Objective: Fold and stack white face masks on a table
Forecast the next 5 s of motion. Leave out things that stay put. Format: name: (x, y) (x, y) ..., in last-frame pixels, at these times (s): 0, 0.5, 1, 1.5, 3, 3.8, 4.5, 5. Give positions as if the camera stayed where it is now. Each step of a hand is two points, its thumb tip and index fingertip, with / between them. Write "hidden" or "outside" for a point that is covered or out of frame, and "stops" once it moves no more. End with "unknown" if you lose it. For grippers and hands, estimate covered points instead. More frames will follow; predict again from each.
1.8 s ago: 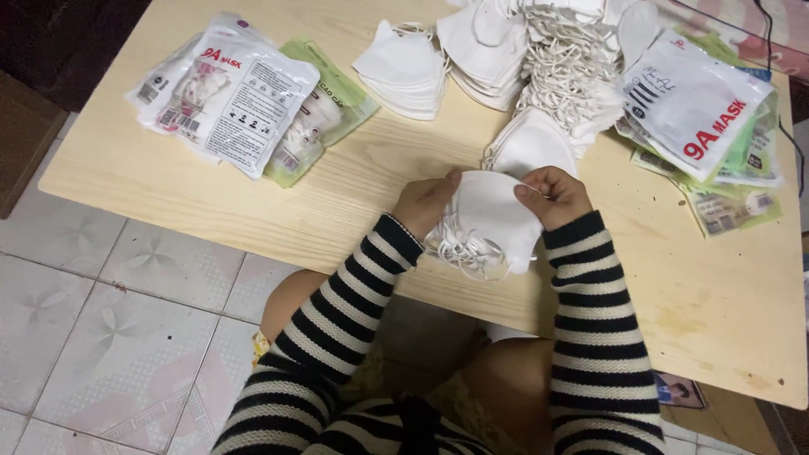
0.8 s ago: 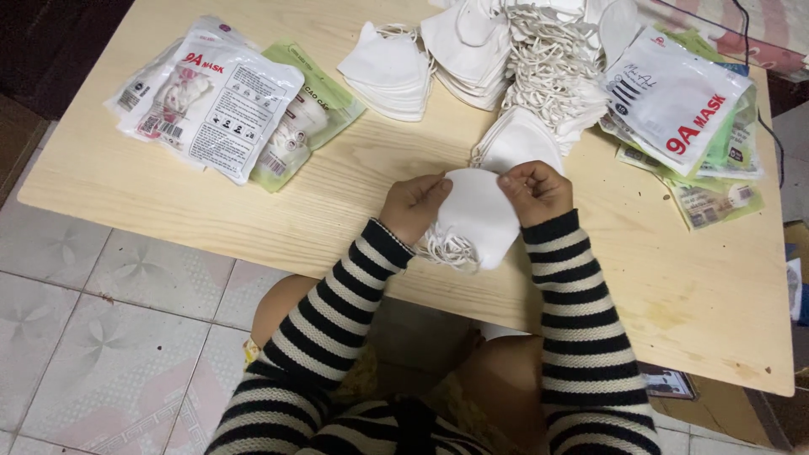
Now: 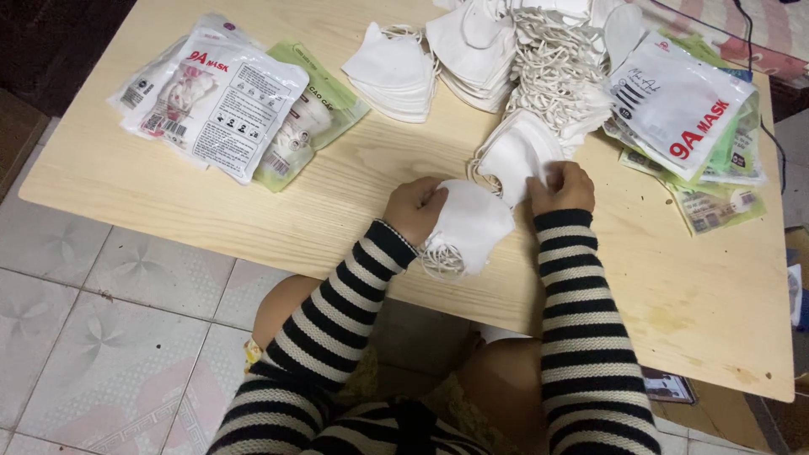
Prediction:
white folded face mask: (522, 155) (527, 185) (473, 219) hidden hidden hidden hidden hidden
white folded face mask: hidden hidden (523, 149) (520, 156) (518, 157) (485, 212) (505, 208) (476, 220)
right hand: (531, 180)/(551, 172) (550, 171)/(564, 165) (499, 186)/(504, 182) (530, 183)/(552, 170) (528, 178)/(543, 177) (511, 185)/(516, 180) (533, 177)/(539, 172) (510, 174)/(521, 170)

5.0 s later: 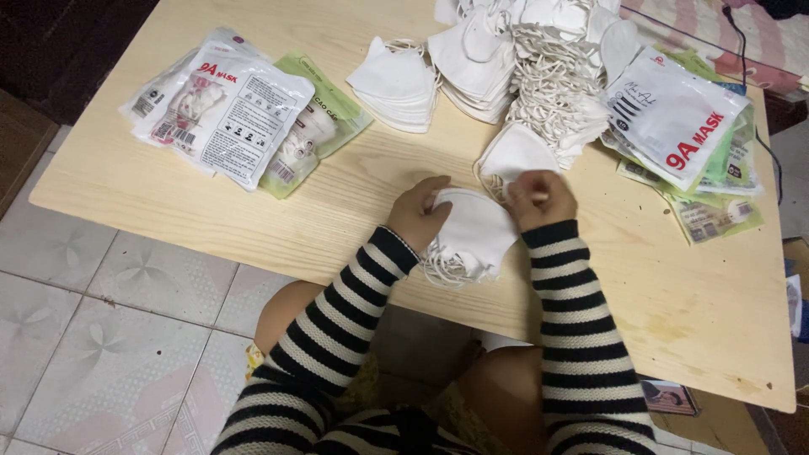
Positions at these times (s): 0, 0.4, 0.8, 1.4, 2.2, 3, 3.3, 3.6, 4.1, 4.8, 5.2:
thick stack of white face masks: (470, 235) (472, 239) (470, 237) (459, 234) (442, 227) (445, 225) (445, 229) (453, 230) (446, 235) (517, 160) (513, 159)
small stack of white face masks: hidden hidden hidden hidden hidden hidden hidden hidden (415, 148) (450, 205) (455, 213)
white folded face mask: (518, 155) (521, 163) (536, 166) (475, 224) hidden hidden hidden hidden hidden hidden hidden
white folded face mask: hidden hidden hidden (518, 160) (551, 157) (467, 208) (471, 206) (481, 209) hidden hidden hidden
left hand: (443, 203)/(443, 181) (448, 209)/(461, 199) (445, 204)/(457, 199) (451, 196)/(451, 189) (434, 183)/(437, 203) (428, 180)/(440, 185) (427, 177)/(437, 179) (430, 175)/(441, 176) (375, 140)/(385, 133) (425, 174)/(428, 165) (441, 183)/(444, 174)
right hand: (511, 183)/(522, 179) (536, 189)/(565, 169) (575, 171)/(585, 172) (537, 180)/(567, 161) (594, 166)/(600, 164) (499, 193)/(506, 187) (507, 185)/(514, 181) (516, 185)/(523, 179) (454, 234)/(473, 184) (528, 175)/(560, 144) (531, 174)/(551, 150)

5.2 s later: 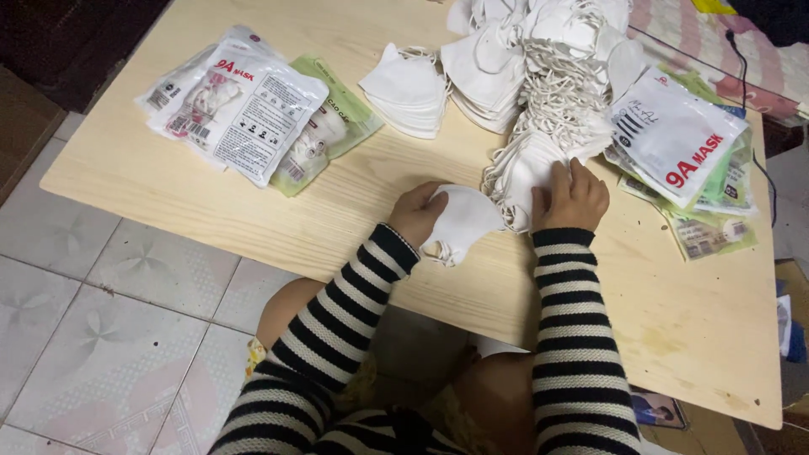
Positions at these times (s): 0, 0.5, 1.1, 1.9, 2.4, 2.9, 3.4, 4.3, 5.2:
white folded face mask: hidden (535, 182) (483, 229) (469, 224) hidden hidden hidden hidden hidden
white folded face mask: hidden hidden hidden (535, 184) (542, 182) (471, 225) hidden hidden hidden
white folded face mask: hidden hidden hidden hidden hidden hidden hidden (531, 188) (515, 215)
right hand: (536, 188)/(557, 166) (548, 189)/(556, 174) (492, 209)/(505, 195) (539, 200)/(560, 176) (560, 188)/(581, 188) (482, 213)/(491, 211) (522, 190)/(535, 176) (537, 200)/(556, 189) (534, 195)/(545, 189)

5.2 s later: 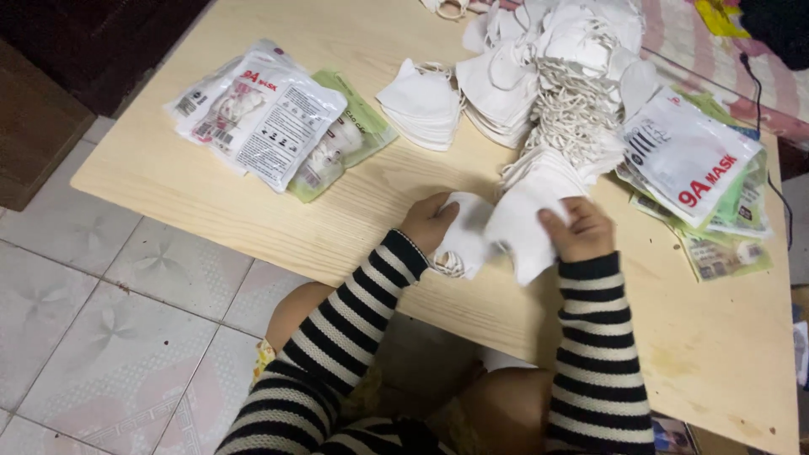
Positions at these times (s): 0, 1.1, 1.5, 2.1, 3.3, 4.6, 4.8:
small stack of white face masks: (463, 234) (478, 241) (471, 235) (471, 235) (481, 244) (478, 242) (474, 243)
white folded face mask: (527, 227) (484, 238) hidden hidden hidden hidden hidden
white folded face mask: hidden (545, 202) (545, 202) (547, 209) (487, 240) hidden hidden
white folded face mask: hidden hidden hidden hidden (545, 194) (550, 201) (534, 217)
right hand: (546, 208)/(558, 203) (537, 217)/(570, 198) (551, 218)/(573, 205) (565, 209)/(573, 209) (537, 210)/(564, 194) (577, 195)/(584, 194) (564, 196)/(570, 196)

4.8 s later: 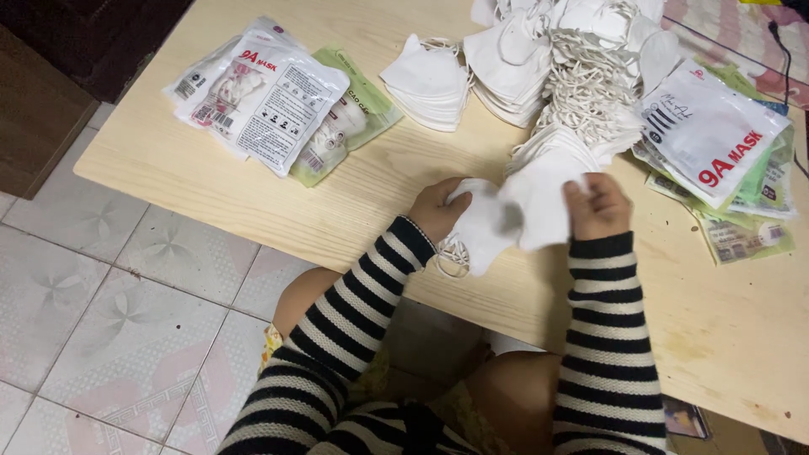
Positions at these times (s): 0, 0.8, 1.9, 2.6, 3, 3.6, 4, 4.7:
white folded face mask: (540, 200) (487, 225) hidden hidden hidden hidden hidden hidden
white folded face mask: hidden (568, 181) (534, 199) (490, 222) hidden hidden hidden hidden
white folded face mask: hidden hidden hidden (565, 172) (554, 180) (549, 186) (489, 226) hidden
right hand: (572, 177)/(578, 177) (495, 205)/(503, 203) (551, 190)/(564, 185) (517, 197)/(526, 189) (557, 198)/(583, 177) (573, 178)/(584, 176) (499, 212)/(503, 209) (568, 199)/(599, 178)

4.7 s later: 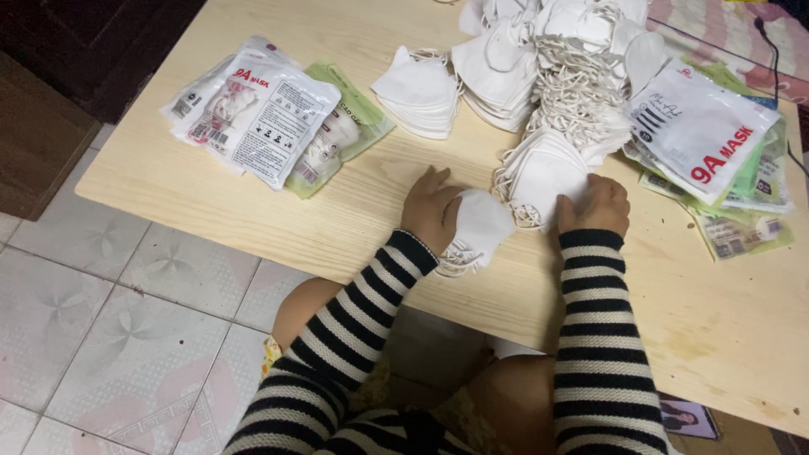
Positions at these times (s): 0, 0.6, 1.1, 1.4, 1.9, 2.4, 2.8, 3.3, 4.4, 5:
small stack of white face masks: (477, 230) (473, 224) (466, 227) (472, 227) (460, 223) (475, 224) (480, 220) (473, 220) (471, 220) (492, 235)
white folded face mask: (550, 182) (559, 178) (494, 212) (487, 213) (517, 205) (485, 211) (490, 211) hidden hidden hidden
white folded face mask: hidden hidden hidden hidden hidden (558, 165) (554, 173) (564, 170) (478, 212) hidden
white folded face mask: hidden hidden hidden hidden hidden hidden hidden hidden (545, 191) (582, 214)
left hand: (459, 195)/(462, 188) (448, 183)/(456, 180) (446, 177)/(456, 176) (448, 179)/(458, 178) (447, 178)/(457, 178) (453, 180)/(461, 179) (458, 180)/(463, 179) (450, 180)/(457, 180) (456, 188)/(454, 187) (477, 200)/(470, 212)
right hand: (563, 200)/(592, 179) (597, 174)/(610, 168) (525, 193)/(532, 183) (514, 194)/(521, 185) (554, 181)/(561, 173) (530, 179)/(535, 175) (562, 189)/(599, 175) (605, 173)/(615, 178) (547, 216)/(579, 201) (610, 228)/(623, 230)

